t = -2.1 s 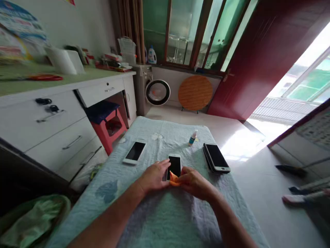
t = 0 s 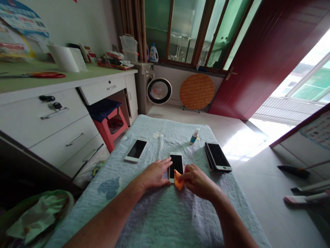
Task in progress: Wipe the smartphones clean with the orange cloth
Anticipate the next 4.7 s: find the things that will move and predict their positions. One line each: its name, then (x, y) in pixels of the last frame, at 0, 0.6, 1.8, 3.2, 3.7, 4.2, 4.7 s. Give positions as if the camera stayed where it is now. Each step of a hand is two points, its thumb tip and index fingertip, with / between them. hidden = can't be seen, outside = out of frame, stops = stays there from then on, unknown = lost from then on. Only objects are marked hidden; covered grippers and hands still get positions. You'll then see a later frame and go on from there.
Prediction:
orange cloth: (178, 180) (178, 165) (180, 155) (176, 155) (170, 175) (181, 152) (171, 153)
left hand: (169, 183)/(174, 163) (168, 184)/(174, 163) (170, 184)/(174, 163) (170, 185)/(173, 157) (171, 184)/(172, 158) (171, 183)/(175, 161) (176, 183)/(176, 164)
right hand: (186, 181)/(179, 186) (183, 168)/(177, 168) (183, 160)/(179, 160) (180, 160)/(175, 160) (176, 176)/(169, 179) (183, 156)/(180, 155) (173, 157)/(170, 157)

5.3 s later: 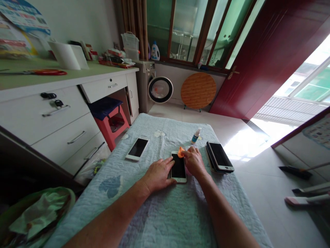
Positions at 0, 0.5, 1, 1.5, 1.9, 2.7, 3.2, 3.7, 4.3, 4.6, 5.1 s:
orange cloth: (181, 152) (171, 152) (184, 154) (173, 152) (182, 152) (173, 150) (180, 149) (172, 151) (179, 149) (182, 151) (184, 165)
right hand: (185, 156)/(180, 155) (174, 157)/(170, 156) (188, 158)/(183, 156) (174, 158)/(172, 158) (186, 154)/(181, 154) (176, 150)/(173, 151) (182, 149)/(181, 151) (173, 151)/(173, 151) (183, 149)/(181, 152) (186, 153)/(184, 156) (183, 166)/(188, 174)

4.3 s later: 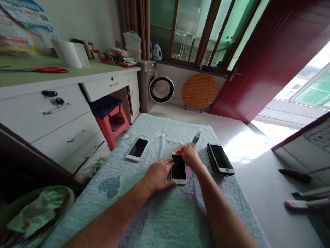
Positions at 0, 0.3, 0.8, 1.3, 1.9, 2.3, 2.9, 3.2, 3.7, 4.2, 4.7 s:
orange cloth: (179, 149) (183, 152) (185, 167) (186, 170) (187, 156) (187, 157) (189, 156) (186, 157) (187, 165) (187, 155) (187, 162)
right hand: (183, 150)/(181, 153) (186, 154)/(184, 157) (184, 167)/(188, 176) (187, 166)/(189, 173) (189, 157)/(188, 162) (188, 159)/(185, 149) (190, 159)/(186, 155) (187, 159)/(184, 158) (190, 165)/(186, 168) (188, 156)/(184, 153) (188, 162)/(184, 162)

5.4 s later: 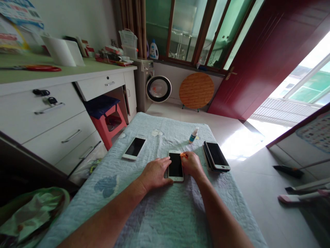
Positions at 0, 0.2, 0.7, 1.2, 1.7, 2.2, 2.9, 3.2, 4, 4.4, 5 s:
orange cloth: (183, 156) (184, 161) (187, 175) (186, 179) (181, 182) (179, 163) (175, 152) (172, 151) (172, 155) (177, 155) (171, 151)
left hand: (173, 182)/(172, 162) (173, 183)/(172, 162) (173, 182)/(172, 162) (173, 182)/(172, 162) (174, 181)/(172, 162) (175, 183)/(173, 162) (173, 182)/(173, 163) (174, 182)/(173, 162) (173, 180)/(173, 173) (172, 176)/(173, 179) (172, 177)/(174, 181)
right hand: (184, 158)/(181, 156) (185, 162)/(182, 163) (188, 174)/(185, 177) (188, 179)/(184, 181) (183, 182)/(176, 183) (182, 164)/(179, 163) (178, 157)/(172, 155) (173, 157)/(168, 157) (176, 159)/(170, 159) (180, 159)/(175, 158) (175, 153)/(169, 153)

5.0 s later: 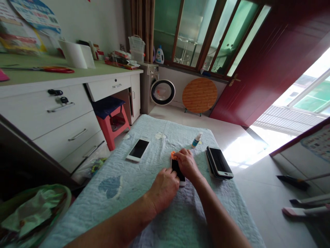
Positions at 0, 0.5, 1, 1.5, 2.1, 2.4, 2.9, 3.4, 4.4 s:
orange cloth: (174, 155) (169, 158) (170, 152) (168, 160) (168, 163) (169, 154) (170, 162) (173, 163) (172, 166)
left hand: (175, 181)/(177, 185) (175, 180)/(180, 180) (176, 181)/(178, 185) (175, 180)/(179, 183) (175, 180)/(178, 182) (176, 180)/(178, 185) (178, 182)/(178, 182) (174, 165)/(180, 157) (173, 167)/(180, 161)
right hand: (178, 157)/(172, 157) (170, 161)/(168, 163) (174, 155)/(169, 157) (171, 162)/(168, 164) (170, 166)/(168, 168) (172, 157)/(169, 159) (170, 169)/(168, 170) (173, 168)/(168, 170) (174, 171)/(170, 175)

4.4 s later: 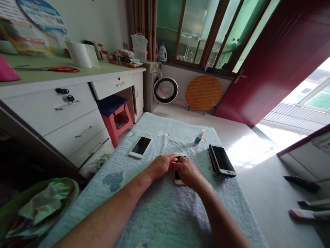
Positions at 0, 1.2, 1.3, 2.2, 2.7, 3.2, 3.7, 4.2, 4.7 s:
orange cloth: (174, 163) (187, 178) (182, 175) (179, 176) (186, 166) (192, 168) (191, 168) (184, 168) (182, 157)
white smartphone: (179, 170) (181, 168) (181, 168) (181, 167) (181, 168) (182, 168) (183, 166) (181, 163) (183, 160)
left hand: (174, 164)/(182, 158) (175, 174)/(180, 165) (175, 173)/(180, 165) (174, 171)/(180, 165) (173, 170)/(178, 164) (179, 174)/(178, 171) (180, 171)/(179, 166) (180, 176)/(183, 163) (181, 171)/(177, 175)
right hand: (175, 168)/(171, 171) (189, 179)/(185, 180) (184, 179)/(180, 182) (181, 180)/(178, 182) (189, 171)/(184, 169) (194, 170)/(190, 169) (191, 171)/(189, 172) (185, 171)/(182, 173) (184, 166)/(178, 164)

